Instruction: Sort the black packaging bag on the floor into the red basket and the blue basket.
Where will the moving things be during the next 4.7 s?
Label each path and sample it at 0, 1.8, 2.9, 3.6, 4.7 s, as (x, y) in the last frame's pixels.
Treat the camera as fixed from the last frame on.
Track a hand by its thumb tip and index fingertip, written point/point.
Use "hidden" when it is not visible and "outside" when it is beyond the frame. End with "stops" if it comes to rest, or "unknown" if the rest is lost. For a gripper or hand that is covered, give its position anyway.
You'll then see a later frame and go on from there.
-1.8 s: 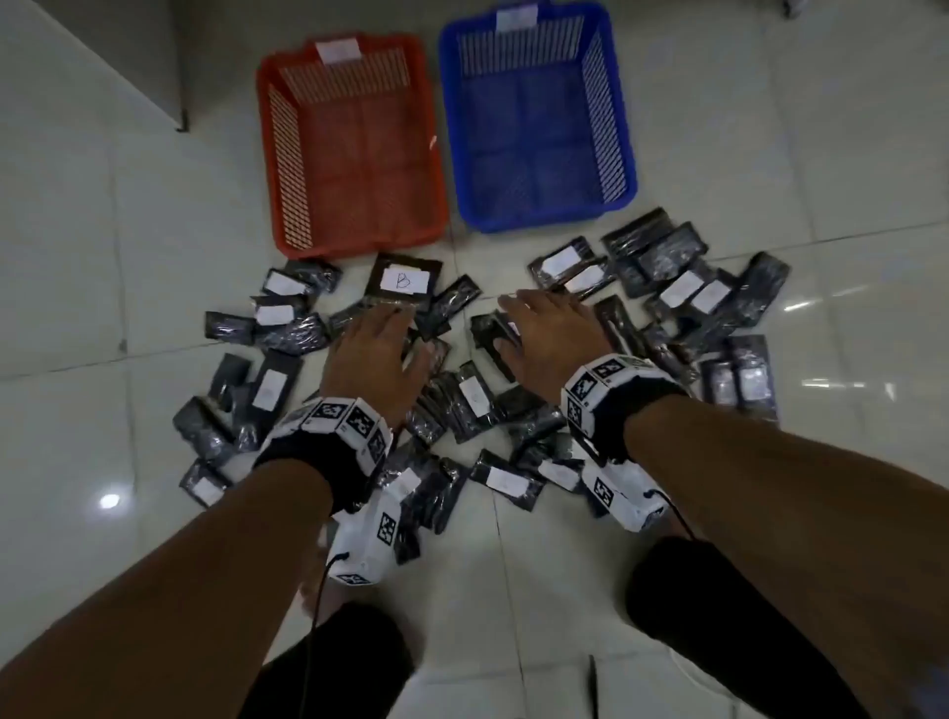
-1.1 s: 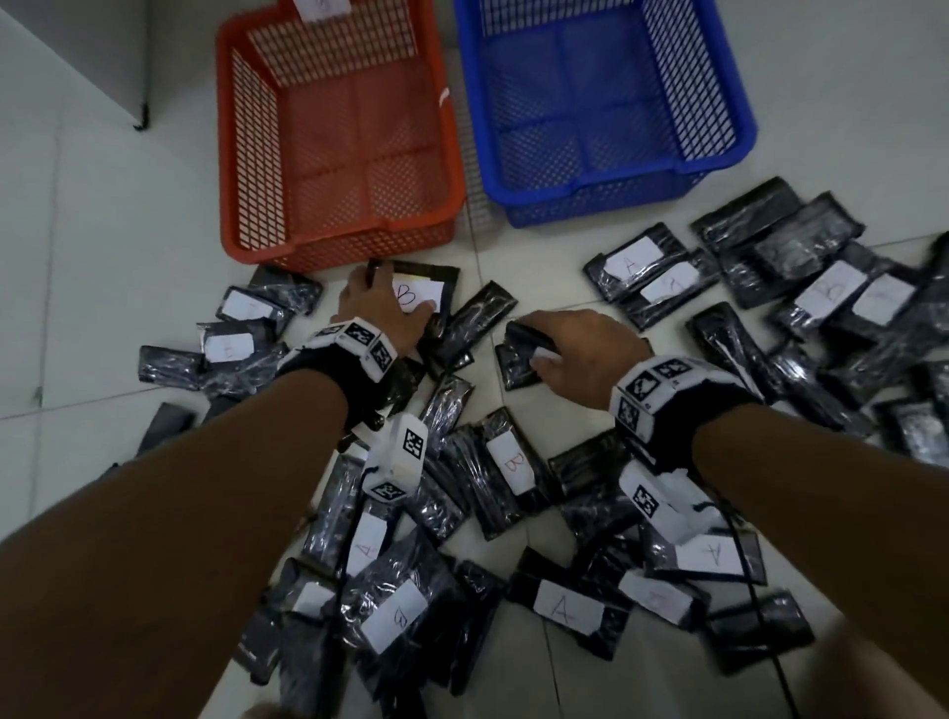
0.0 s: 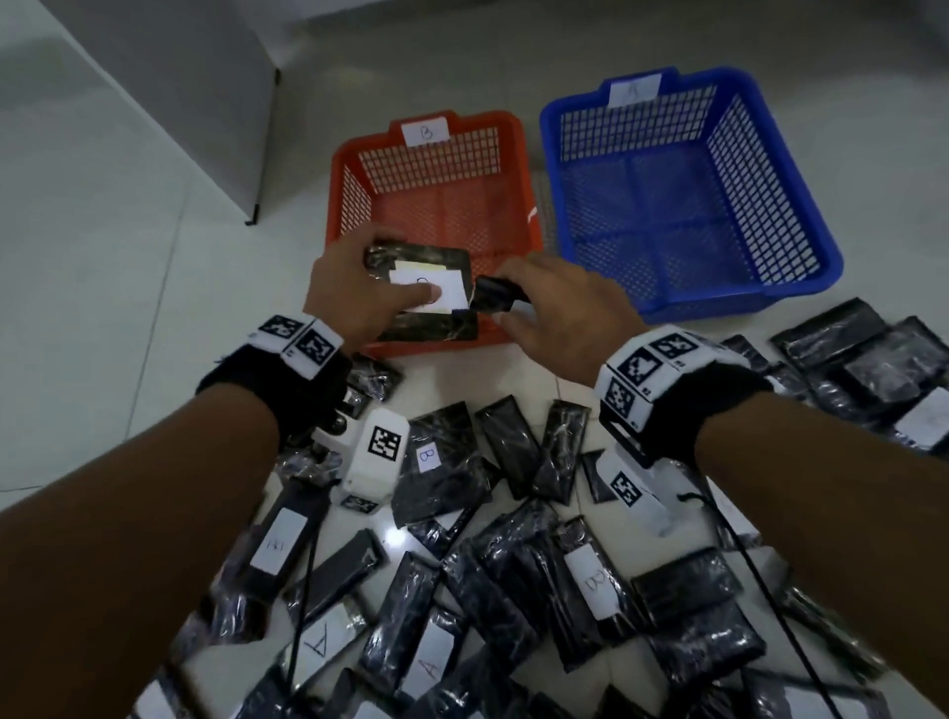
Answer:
square black bag labelled B: (426, 291) (381, 301) stops
wide black bag with small B label: (437, 452) (426, 436) (405, 244) hidden (461, 310)
slim black bag with white label: (509, 442) (502, 433) (516, 276) (601, 263) (612, 282)
black bag with small label: hidden (641, 471) (641, 471) (641, 471) (626, 446)
left hand: (440, 290)/(406, 242) (459, 464)/(402, 432) (397, 265)/(396, 244) (522, 287)/(527, 255) (548, 430)/(567, 432)
right hand: (495, 311)/(490, 278) (490, 475)/(523, 424) (505, 292)/(518, 274) (625, 275)/(631, 222) (638, 470)/(648, 445)

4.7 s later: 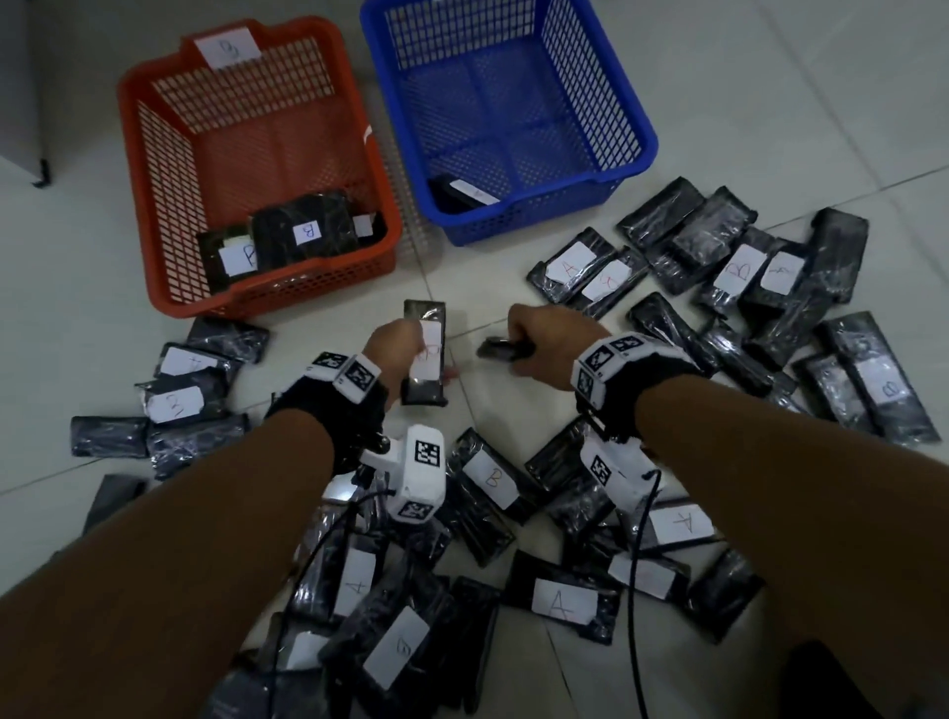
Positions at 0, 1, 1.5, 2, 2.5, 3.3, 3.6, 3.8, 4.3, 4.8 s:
slim black bag labelled B: (426, 351) (243, 245) (237, 260) stops
black bag with small label: (504, 348) (297, 241) (298, 210) stops
black bag with red B label: hidden hidden (224, 440) (244, 433) (238, 371) (332, 209) (319, 236) stops
black bag labelled A: (289, 441) (289, 441) (289, 438) (317, 419) (349, 305) (455, 187) (488, 163) stops
black bag labelled A: (569, 262) (569, 262) (569, 262) (569, 262) (569, 262) (569, 262) (569, 262) (569, 262) (587, 264) (546, 260)
black bag with blue B label: hidden hidden hidden hidden hidden hidden hidden hidden (636, 323) (617, 265)
left hand: (426, 348)/(445, 345) (246, 253)/(254, 225) (212, 423)/(214, 408) (236, 465)/(228, 409) (247, 325)/(265, 348) (332, 221)/(317, 175) (458, 177)/(454, 161) (580, 234)/(572, 223) (598, 287)/(572, 256) (576, 232)/(561, 248)
right hand: (516, 367)/(521, 342) (315, 238)/(285, 213) (282, 397)/(262, 389) (304, 442)/(298, 410) (313, 332)/(320, 294) (465, 181)/(453, 164) (513, 150)/(504, 123) (625, 217)/(614, 208) (664, 344)/(676, 291) (636, 215)/(612, 249)

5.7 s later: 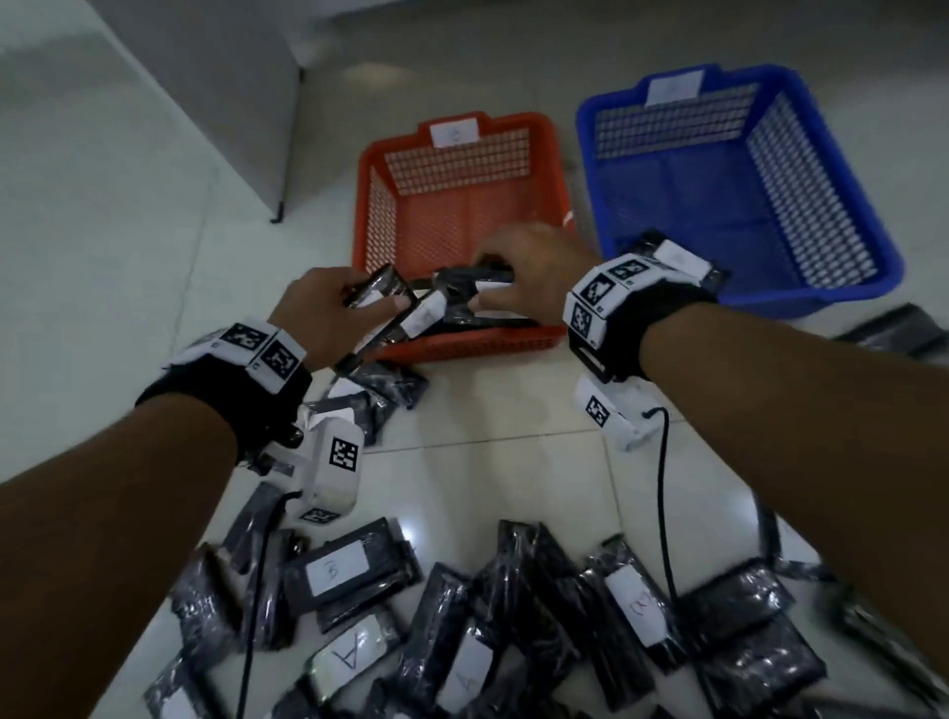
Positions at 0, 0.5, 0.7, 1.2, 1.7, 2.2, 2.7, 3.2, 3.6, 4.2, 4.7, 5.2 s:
black bag labelled A: (378, 286) (509, 242) (675, 218) (712, 274) stops
black bag with white label: (802, 416) (802, 416) (802, 416) (802, 416) (787, 433) (721, 373) (523, 264) (493, 285) (506, 287) stops
black bag with blue B label: (477, 277) (484, 254) (487, 245) (493, 222) stops
small black bag with red B label: (789, 518) (789, 518) (789, 518) (789, 518) (798, 522) (656, 395) (468, 280) hidden hidden hidden hidden hidden
black bag with red A label: (882, 335) (882, 335) (882, 335) (882, 335) (882, 335) (882, 335) hidden hidden hidden (893, 331) (905, 330) (864, 310)
shiny black bag with white label: outside outside outside outside outside hidden hidden hidden hidden (917, 382) outside outside
left hand: (408, 293)/(377, 317) (538, 249)/(499, 271) (711, 222)/(671, 234) (747, 266)/(732, 237) (849, 514)/(747, 480) (677, 414)/(651, 387) (482, 291)/(481, 288) (448, 251)/(456, 228) (809, 266)/(790, 273) (884, 361)/(882, 338) (908, 357)/(897, 334) (946, 252)/(942, 298)
right hand: (467, 303)/(478, 278) (592, 226)/(598, 215) (823, 226)/(848, 200) (870, 248)/(888, 250) (833, 443)/(777, 398) (739, 406)/(727, 368) (529, 275)/(525, 251) (491, 285)/(491, 248) (894, 241)/(875, 233) outside/(935, 343) outside outside

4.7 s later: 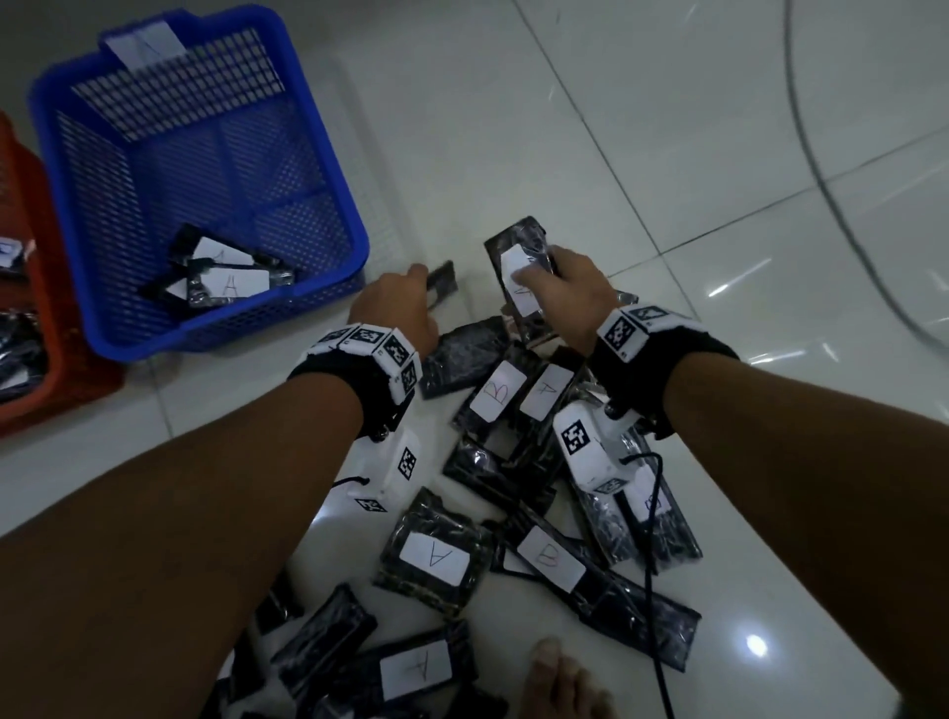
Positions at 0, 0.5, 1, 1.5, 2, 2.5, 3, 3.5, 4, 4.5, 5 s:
black bag with red A label: (439, 283) (281, 314) (33, 259) (182, 286) (176, 294) stops
shiny black bag with white label: (522, 271) (376, 215) (174, 188) (257, 270) (274, 268) (290, 266) stops
wide black bag with white label: (464, 356) (464, 356) (464, 356) (464, 356) (464, 356) (470, 349) (491, 346) (404, 348) (192, 316) outside outside
black bag with red B label: (497, 391) (497, 391) (497, 391) (497, 391) (497, 391) (491, 398) (507, 407) (493, 322) (342, 302) (150, 316) (22, 281)
left hand: (423, 317)/(418, 294) (289, 254)/(314, 297) (58, 253)/(15, 293) (163, 287)/(144, 239) (327, 307)/(322, 298) (438, 381)/(453, 333) (477, 388)/(481, 330) (404, 364)/(423, 357) (210, 293)/(207, 317) outside outside
right hand: (505, 267)/(517, 285) (329, 177)/(362, 223) (139, 204)/(171, 183) (276, 274)/(246, 251) (370, 254)/(369, 235) (502, 403)/(482, 362) (514, 425)/(521, 394) (485, 338)/(504, 317) (314, 320)/(329, 289) (75, 276)/(107, 301) outside

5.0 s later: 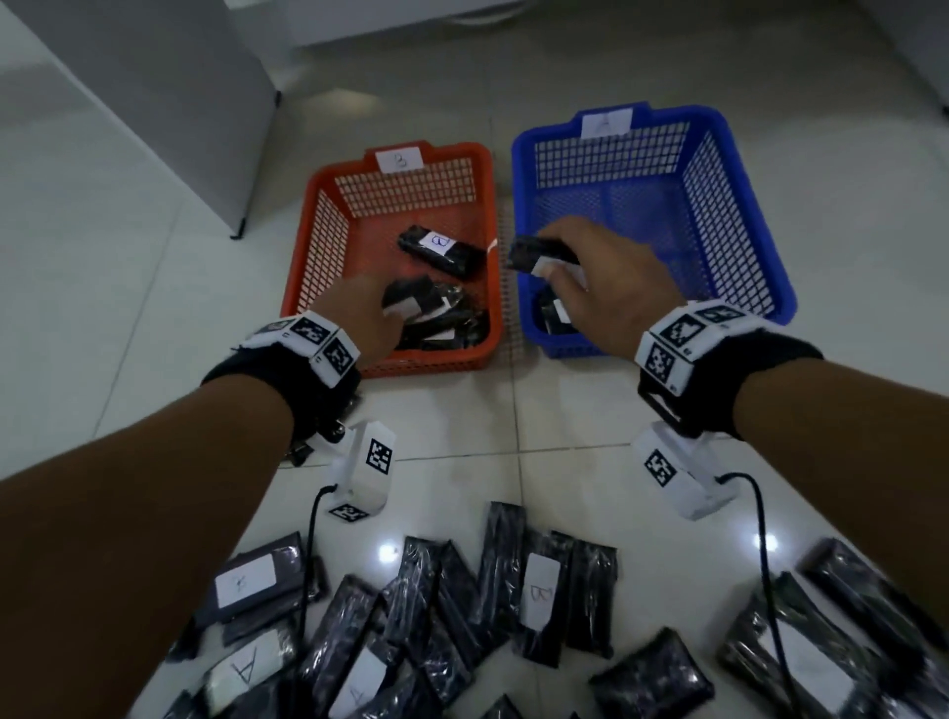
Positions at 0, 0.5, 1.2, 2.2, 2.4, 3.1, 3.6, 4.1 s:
wide black bag with white label: (411, 299) (381, 303) (381, 303) (381, 303) (381, 303) (381, 303) (381, 303) hidden
black bag with red B label: (544, 259) (386, 331) (425, 334) stops
long black bag with red B label: (541, 594) (541, 594) (541, 594) (460, 418) (375, 331) (313, 236) (316, 252) (318, 269)
slim black bag with white label: (592, 596) (592, 596) (592, 596) (554, 389) (520, 300) (422, 255) (426, 277) (426, 277)
left hand: (400, 311)/(397, 294) (340, 332)/(327, 296) (530, 530)/(503, 515) (483, 352)/(492, 374) (413, 267)/(440, 308) (359, 255)/(363, 248) (355, 270)/(357, 234) (577, 316)/(568, 297)
right hand: (547, 261)/(542, 242) (411, 321)/(384, 300) (600, 526)/(584, 490) (554, 413)/(562, 379) (516, 320)/(537, 296) (431, 251)/(418, 243) (431, 233)/(420, 235) (654, 281)/(654, 239)

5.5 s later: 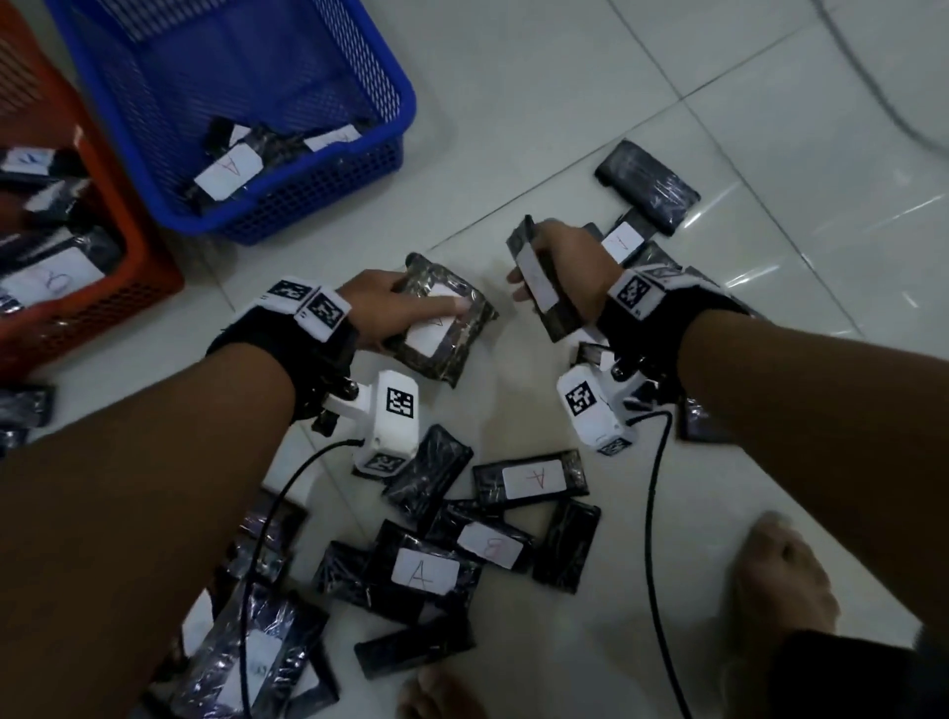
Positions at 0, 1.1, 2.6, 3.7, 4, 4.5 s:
square dark bag labelled A: (439, 319) (120, 158) (208, 109) stops
slim black bag with white label: (541, 279) (127, 2) outside hidden hidden hidden
small black bag with white label: (383, 436) (383, 436) (383, 436) (343, 361) (320, 382) (283, 393)
shiny black bag: (429, 471) (429, 471) (429, 471) (409, 478) (399, 415) (383, 415)
left hand: (470, 309)/(448, 309) (121, 152)/(86, 142) (42, 341)/(26, 327) (351, 375)/(341, 362) (317, 364)/(325, 371) (279, 352)/(302, 366)
right hand: (531, 236)/(515, 257) (250, 68)/(228, 33) outside (421, 487)/(394, 450) (423, 434)/(383, 392) (392, 444)/(360, 385)

